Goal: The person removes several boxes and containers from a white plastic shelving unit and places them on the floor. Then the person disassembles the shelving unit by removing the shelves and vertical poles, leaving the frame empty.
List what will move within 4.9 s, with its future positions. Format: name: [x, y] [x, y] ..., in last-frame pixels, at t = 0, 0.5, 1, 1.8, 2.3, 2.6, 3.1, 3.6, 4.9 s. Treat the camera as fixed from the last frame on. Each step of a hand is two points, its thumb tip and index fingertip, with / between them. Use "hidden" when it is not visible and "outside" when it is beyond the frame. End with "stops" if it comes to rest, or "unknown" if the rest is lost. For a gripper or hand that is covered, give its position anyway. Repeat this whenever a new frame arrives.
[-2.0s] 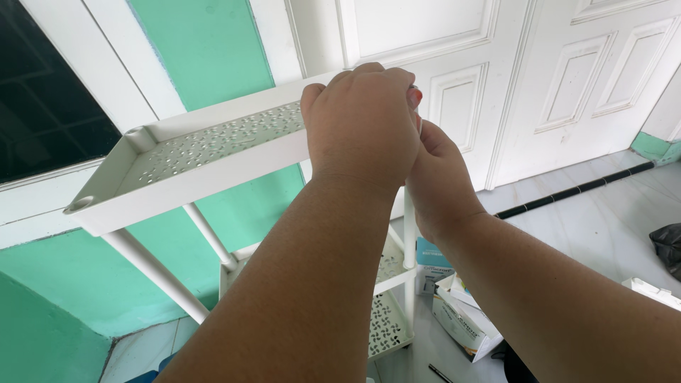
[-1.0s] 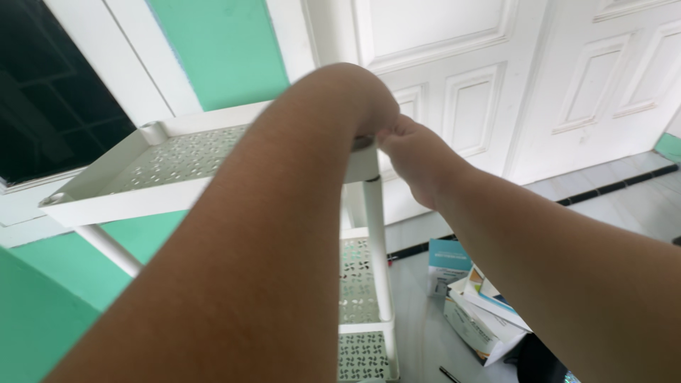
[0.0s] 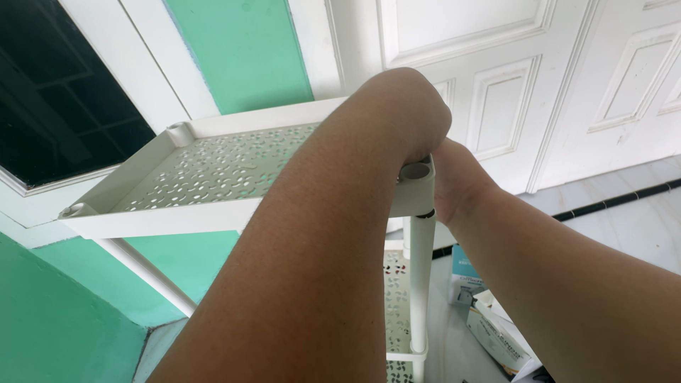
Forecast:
white perforated shelf tray: [245, 170] [250, 169] [253, 170] [212, 129] [275, 153] [273, 149] [253, 151] [318, 144] [279, 117]
white plastic shelving unit: [396, 298] [395, 295] [398, 297] [367, 285] [404, 296] [403, 294] [390, 300] [331, 289] [313, 261]
left hand: [450, 121]/[425, 138] [450, 124]/[429, 137] [450, 127]/[433, 136] [394, 157]/[398, 140] [416, 136]/[405, 116] [412, 130]/[403, 111] [398, 139]/[394, 80] [294, 149]/[303, 145] [139, 179]/[203, 187]
right hand: [404, 125]/[389, 119] [404, 128]/[389, 120] [402, 131]/[387, 123] [422, 138]/[402, 146] [401, 146]/[379, 140] [413, 144]/[391, 151] [413, 127]/[388, 157] [418, 88]/[395, 116] [303, 133]/[283, 108]

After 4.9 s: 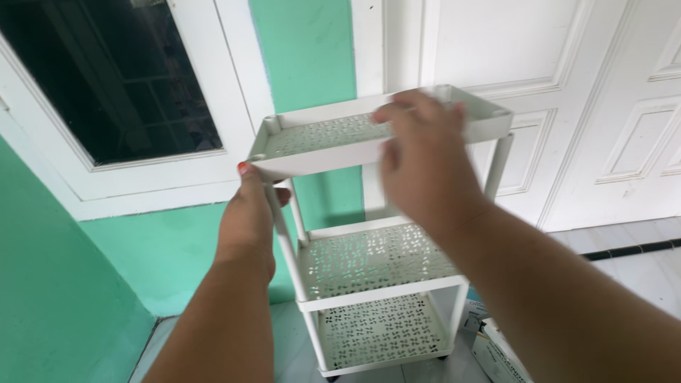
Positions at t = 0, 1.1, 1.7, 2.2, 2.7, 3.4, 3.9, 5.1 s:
white perforated shelf tray: [362, 133] [394, 127] [391, 124] [427, 117] [418, 118] [429, 128] [409, 123] outside
white plastic shelving unit: [372, 261] [373, 271] [394, 280] [392, 291] [392, 282] [416, 274] [397, 266] [345, 267]
left hand: [243, 167]/[283, 183] [272, 157]/[310, 196] [268, 172]/[272, 176] [280, 170]/[304, 171] [283, 172]/[307, 199] [334, 196]/[388, 220] [289, 180]/[341, 210] [560, 152]/[574, 117]
right hand: [393, 147]/[381, 126] [298, 189]/[295, 161] [344, 179]/[369, 190] [317, 198]/[347, 195] [320, 183]/[332, 183] [309, 147]/[322, 157] [335, 203]/[347, 192] [672, 207]/[667, 189]

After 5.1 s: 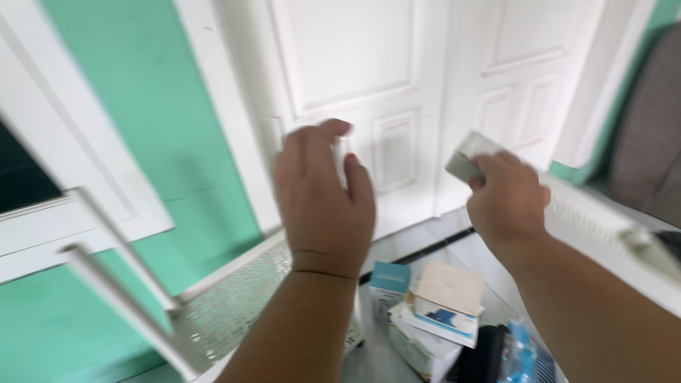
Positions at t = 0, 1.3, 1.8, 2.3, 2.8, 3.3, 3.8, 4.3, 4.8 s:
white perforated shelf tray: [575, 218] [581, 341] [557, 317] stops
white plastic shelving unit: [239, 303] [239, 303] [239, 303] [239, 303] [239, 303] [265, 309] [266, 314] stops
white plastic pole: [345, 201] [345, 201] [345, 201] [345, 201] [345, 201] [341, 212] [333, 209] stops
left hand: [348, 161]/[346, 130] [480, 236]/[493, 231] [473, 239]/[486, 233] [437, 214]/[451, 203] [299, 270]/[287, 246] [328, 314]/[322, 289] [332, 309]/[338, 295] [359, 301]/[355, 288] [362, 309]/[354, 297]
right hand: [475, 182]/[470, 167] [557, 316]/[544, 301] [532, 335]/[529, 311] [526, 237]/[520, 230] [363, 225]/[354, 188] [329, 234]/[334, 249] [327, 247]/[345, 255] [330, 247]/[334, 260] [333, 270]/[346, 274]

